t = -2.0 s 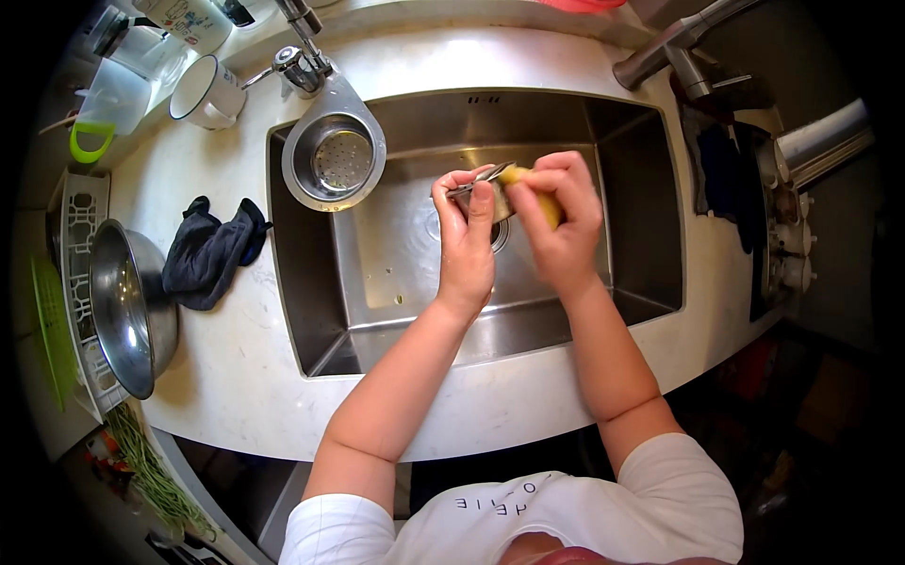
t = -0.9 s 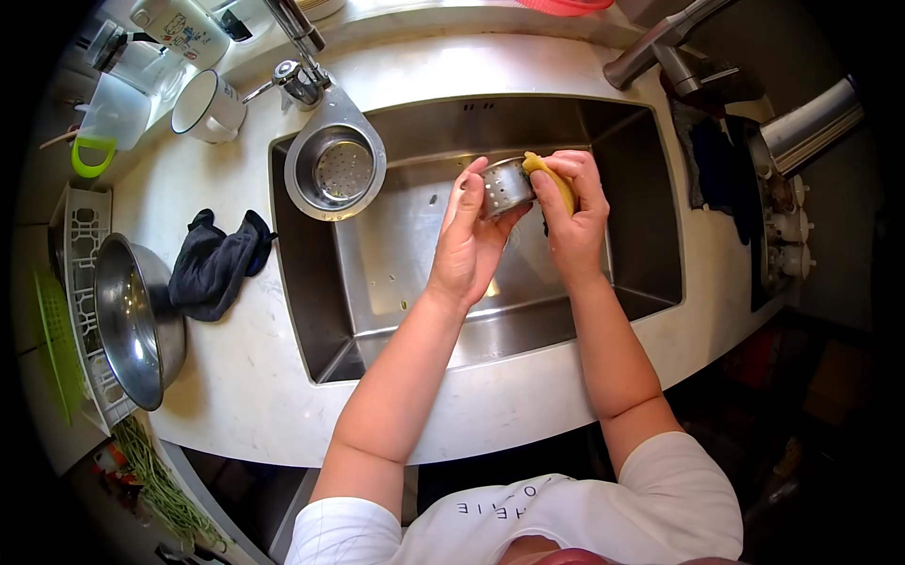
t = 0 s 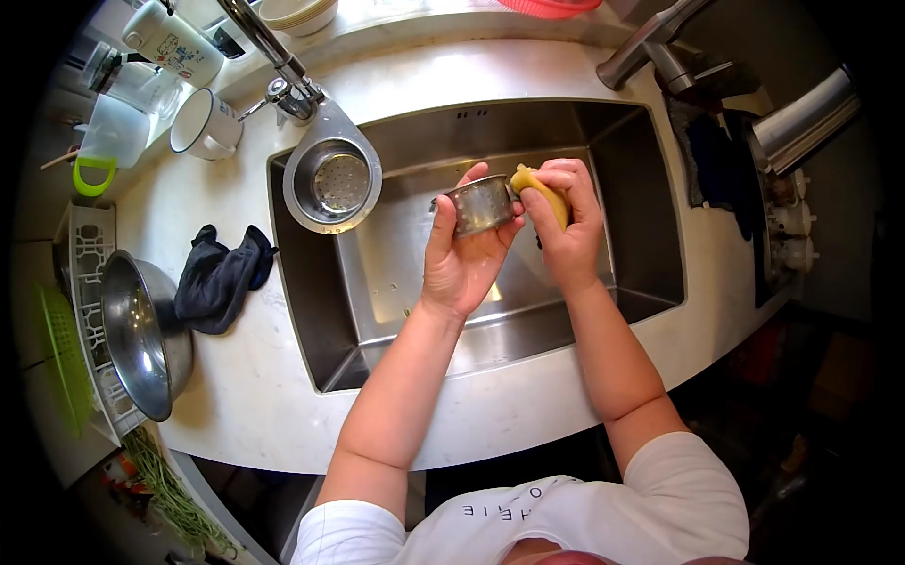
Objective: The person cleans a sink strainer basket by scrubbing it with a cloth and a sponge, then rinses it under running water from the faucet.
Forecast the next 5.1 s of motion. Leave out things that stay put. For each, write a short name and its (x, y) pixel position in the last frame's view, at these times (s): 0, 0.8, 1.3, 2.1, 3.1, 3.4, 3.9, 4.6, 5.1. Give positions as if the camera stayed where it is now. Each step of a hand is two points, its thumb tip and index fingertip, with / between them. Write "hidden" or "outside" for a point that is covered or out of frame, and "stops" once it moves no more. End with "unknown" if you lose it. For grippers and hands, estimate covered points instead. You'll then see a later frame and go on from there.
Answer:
small perforated steel strainer basket: (482, 205) (479, 200) (486, 203) (494, 199) (473, 205) (479, 216) (457, 206) (471, 215) (463, 214)
yellow and green sponge: (543, 196) (537, 199) (542, 200) (548, 201) (534, 199) (535, 199) (520, 221) (522, 200) (524, 218)
left hand: (420, 191)/(482, 161) (456, 192)/(470, 163) (448, 193)/(480, 167) (460, 194)/(485, 164) (466, 189)/(478, 180) (501, 202)/(479, 179) (464, 189)/(427, 170) (473, 194)/(439, 181) (464, 194)/(430, 183)
right hand: (526, 193)/(534, 180) (511, 196)/(519, 187) (516, 202)/(524, 197) (522, 197)/(531, 190) (515, 199)/(515, 186) (516, 190)/(520, 187) (498, 213)/(506, 212) (504, 189)/(504, 181) (504, 202)/(502, 196)

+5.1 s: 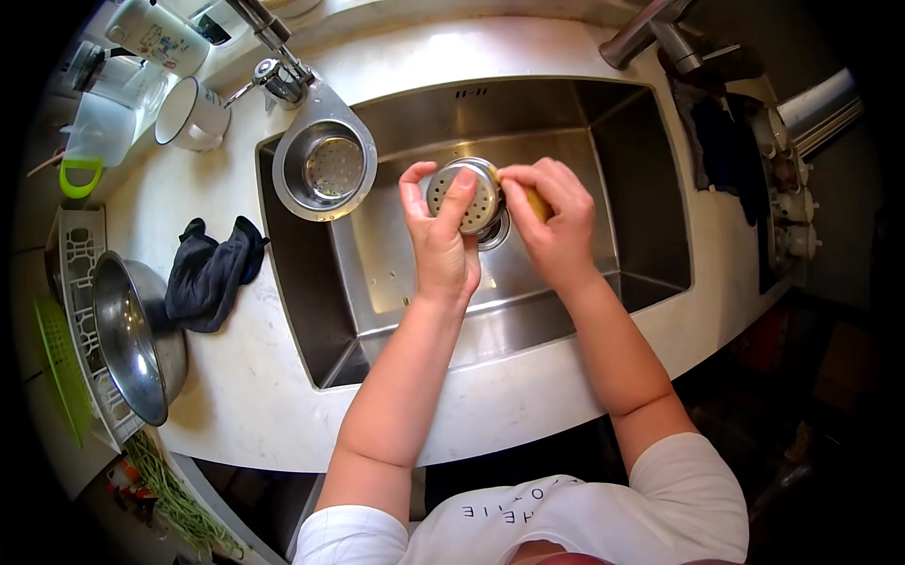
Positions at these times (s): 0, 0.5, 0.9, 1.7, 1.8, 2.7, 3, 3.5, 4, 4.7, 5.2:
small perforated steel strainer basket: (465, 196) (473, 194) (428, 179) (478, 175) (467, 174) (473, 185) (456, 177) (471, 188) (458, 183) (452, 182) (463, 177)
yellow and green sponge: (532, 199) (544, 176) (530, 192) (528, 186) (528, 184) (537, 195) (533, 197) (538, 190) (536, 184) (548, 172) (491, 202)
left hand: (467, 174)/(429, 164) (456, 171)/(441, 158) (381, 166)/(407, 160) (470, 167)/(454, 150) (463, 166)/(443, 155) (509, 189)/(458, 162) (472, 171)/(434, 159) (504, 189)/(446, 161) (430, 168)/(429, 163) (412, 172)/(452, 164) (443, 168)/(466, 164)
right hand: (510, 183)/(507, 176) (550, 152)/(545, 142) (509, 192)/(516, 186) (527, 158)/(518, 151) (526, 161)/(519, 149) (512, 192)/(521, 195) (511, 197)/(518, 198) (515, 183)/(525, 182) (514, 182)/(521, 182) (530, 164)/(539, 156) (483, 198)/(493, 190)

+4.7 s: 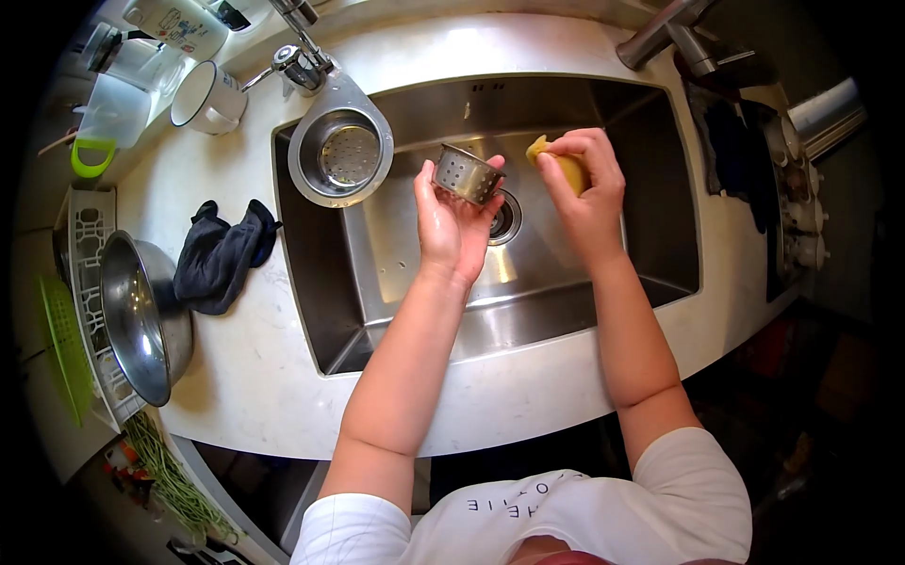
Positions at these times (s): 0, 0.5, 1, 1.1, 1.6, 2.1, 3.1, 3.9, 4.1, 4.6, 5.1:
small perforated steel strainer basket: (467, 174) (479, 170) (480, 169) (487, 166) (482, 194) (499, 183) (495, 181) (483, 175) (484, 177) (491, 185) (487, 179)
yellow and green sponge: (563, 167) (505, 194) (582, 165) (585, 159) (519, 196) (516, 179) (464, 209) (551, 193) (538, 217) (508, 248) (530, 179)
left hand: (428, 162)/(467, 156) (458, 159)/(482, 156) (434, 153)/(471, 126) (438, 152)/(476, 123) (454, 154)/(488, 151) (471, 154)/(500, 162) (438, 164)/(471, 161) (424, 154)/(459, 144) (427, 150)/(461, 144) (438, 147)/(483, 145) (440, 152)/(482, 151)
right hand: (545, 158)/(554, 151) (498, 189)/(508, 181) (584, 143)/(588, 146) (605, 136)/(597, 130) (543, 213)/(523, 187) (527, 212)/(510, 202) (480, 218)/(475, 208) (548, 185)/(544, 179) (500, 232)/(503, 182) (486, 228)/(499, 216) (541, 203)/(534, 160)

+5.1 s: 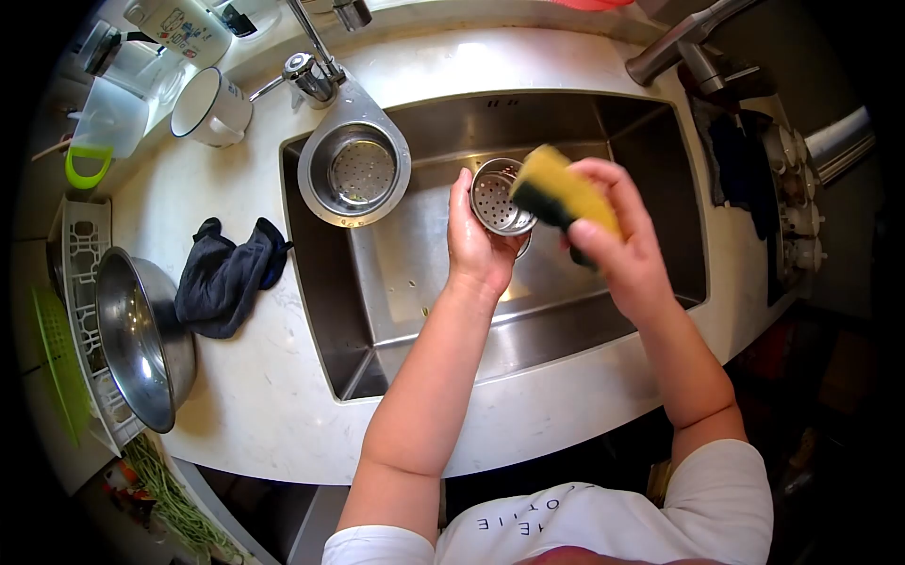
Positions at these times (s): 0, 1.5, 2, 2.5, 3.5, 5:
small perforated steel strainer basket: (502, 196) (514, 217) (515, 216) (515, 219) (564, 211) (564, 211)
yellow and green sponge: (564, 202) (541, 271) (546, 269) (551, 277) (611, 211) hidden
teardrop-shaped steel hanging strainer: (355, 169) (355, 169) (355, 169) (355, 169) (355, 169) (335, 152)
left hand: (461, 171)/(503, 169) (480, 187)/(518, 192) (495, 182)/(523, 190) (495, 189)/(522, 194) (355, 191)/(373, 179) (344, 176)/(358, 161)
right hand: (577, 226)/(567, 182) (540, 265)/(522, 248) (554, 265)/(527, 241) (552, 271)/(526, 248) (604, 228)/(608, 181) (537, 264)/(550, 267)

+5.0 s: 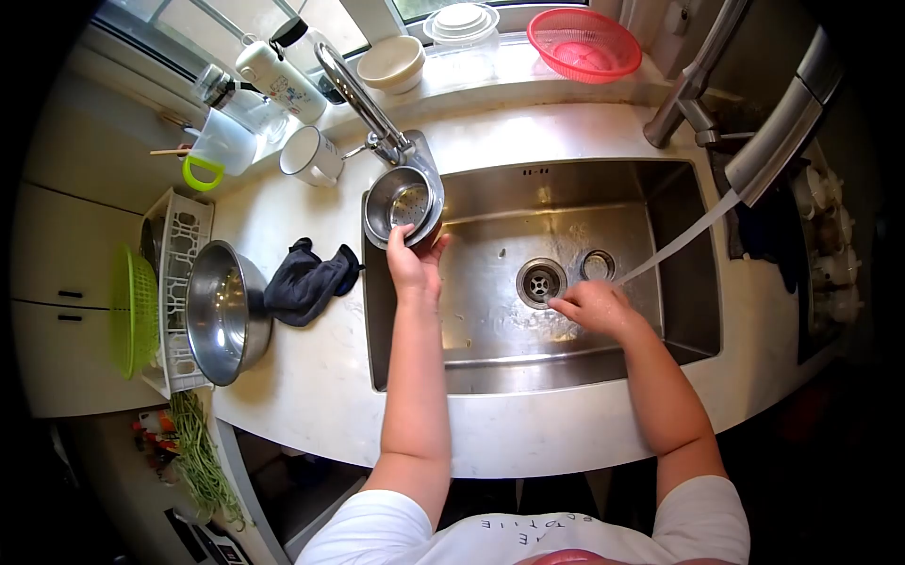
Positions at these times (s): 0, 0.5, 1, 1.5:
left hand: (405, 223)/(418, 213) (402, 220)/(400, 204) (415, 235)/(381, 242) (446, 243)/(433, 236)
right hand: (550, 306)/(566, 312) (555, 344)/(570, 333) stops

